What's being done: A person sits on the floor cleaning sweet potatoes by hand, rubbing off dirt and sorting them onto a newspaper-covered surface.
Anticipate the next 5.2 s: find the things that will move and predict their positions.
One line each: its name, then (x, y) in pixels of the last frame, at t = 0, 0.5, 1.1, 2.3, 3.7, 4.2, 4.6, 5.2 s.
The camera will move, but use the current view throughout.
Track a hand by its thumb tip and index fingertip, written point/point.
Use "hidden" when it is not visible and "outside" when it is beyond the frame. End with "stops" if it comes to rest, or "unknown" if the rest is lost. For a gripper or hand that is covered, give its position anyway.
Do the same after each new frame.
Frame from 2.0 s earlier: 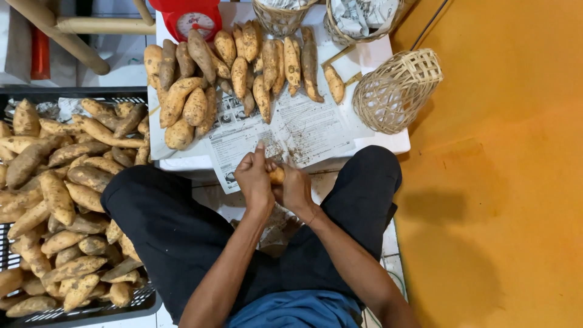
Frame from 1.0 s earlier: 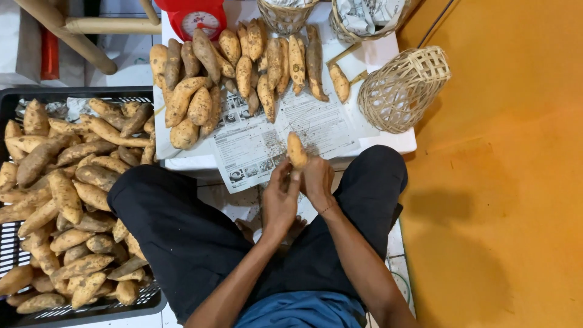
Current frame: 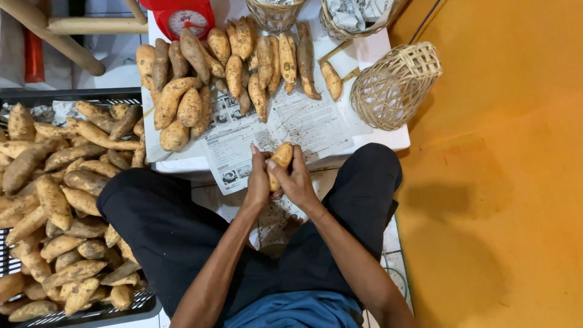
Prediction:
short pale sweet potato: (280, 163) (293, 168) (290, 170) (289, 163) (275, 173) (269, 171) (259, 178) (283, 166)
left hand: (252, 148)/(278, 156) (287, 160)/(287, 161) (303, 178)/(293, 175) (280, 163)/(286, 148) (284, 161)/(288, 172) (242, 152)/(247, 155) (237, 146)/(240, 143) (261, 153)/(276, 153)
right hand: (266, 165)/(278, 154) (313, 140)/(301, 155) (303, 142)/(298, 159) (296, 139)/(296, 160) (285, 163)/(282, 182) (284, 157)/(281, 173) (268, 167)/(261, 175) (270, 177)/(283, 137)

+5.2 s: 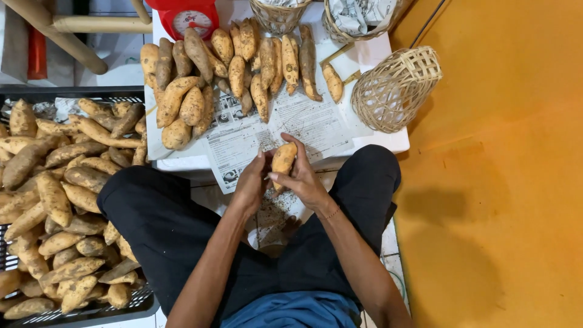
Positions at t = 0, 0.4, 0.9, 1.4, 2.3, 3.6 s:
short pale sweet potato: (282, 163) (298, 162) (289, 169) (279, 167) (278, 172) (292, 142)
left hand: (260, 150)/(275, 150) (280, 161)/(297, 177) (288, 168)/(294, 168) (286, 167)/(287, 167) (271, 166)/(281, 179) (235, 146)/(233, 130)
right hand: (269, 175)/(282, 134) (297, 146)/(296, 144) (294, 142)/(282, 146) (286, 151)/(283, 150) (283, 155)/(285, 163) (287, 159)/(295, 140)

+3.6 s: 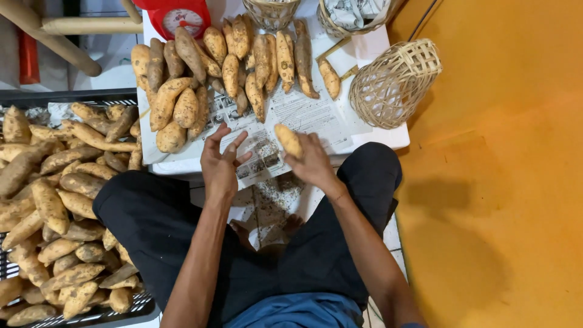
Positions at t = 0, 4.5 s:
short pale sweet potato: (290, 142) (322, 93)
left hand: (232, 147)/(230, 131) (243, 111)/(239, 113)
right hand: (285, 159)/(293, 140) outside

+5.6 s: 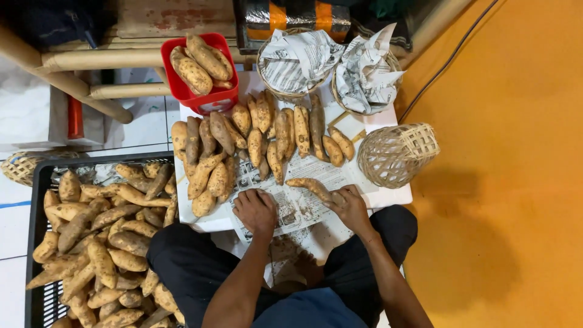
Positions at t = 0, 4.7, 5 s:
long thin curved sweet potato: (312, 186) (310, 205) (310, 205)
brown tapered sweet potato: hidden outside (328, 86)
speckled pointed yellow sweet potato: hidden outside (370, 137)
left hand: (260, 190)/(257, 194) (263, 211)/(258, 213) (252, 196)/(246, 199)
right hand: (326, 203)/(331, 193) outside (342, 122)/(357, 108)

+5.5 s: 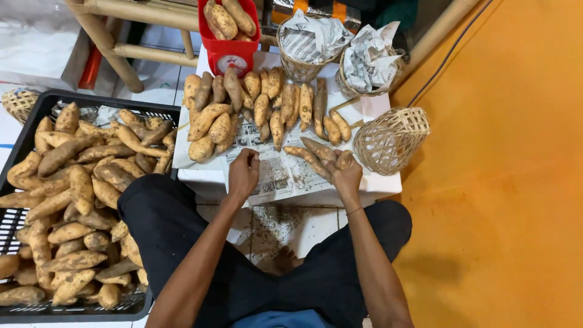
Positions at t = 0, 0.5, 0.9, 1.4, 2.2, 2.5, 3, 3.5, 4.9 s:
speckled pointed yellow sweet potato: (343, 161) (338, 174) (287, 199) (280, 209) (281, 204) (283, 193) (272, 198) (289, 205) (277, 190)
left hand: (254, 157)/(258, 157) (282, 179)/(285, 181) (275, 177)/(286, 196) (269, 182)/(294, 213) (273, 189)/(284, 213) (275, 184)/(269, 192) (260, 183)/(275, 203) (274, 196)/(282, 200) (268, 187)/(278, 198)
right hand: (327, 162)/(336, 151) (319, 169)/(327, 170) (282, 182)/(290, 187) (288, 187)/(285, 183) (293, 180)/(293, 179) (296, 178)/(299, 185) (289, 196)/(299, 195) (304, 173)/(295, 187) (262, 196)/(279, 174)

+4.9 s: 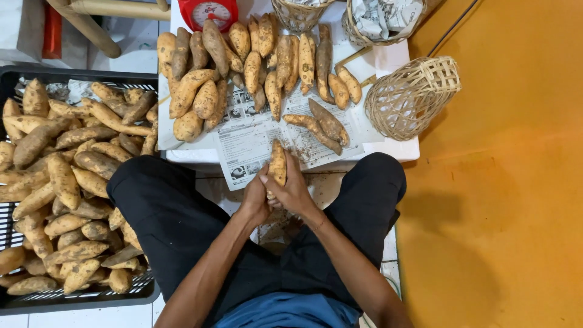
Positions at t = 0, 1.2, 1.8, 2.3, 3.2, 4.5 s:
speckled pointed yellow sweet potato: (277, 167) (274, 166) (274, 171) (279, 181) (269, 171) (252, 159)
left hand: (267, 163)/(280, 174) (260, 157)/(282, 169) (261, 157)/(282, 169) (273, 163)/(286, 178) (257, 152)/(278, 166) (229, 141)/(257, 154)
right hand: (259, 177)/(277, 149) (262, 193)/(275, 143) (281, 158)/(276, 152) (273, 163)/(274, 154) (257, 195)/(270, 147) (263, 178)/(265, 179)

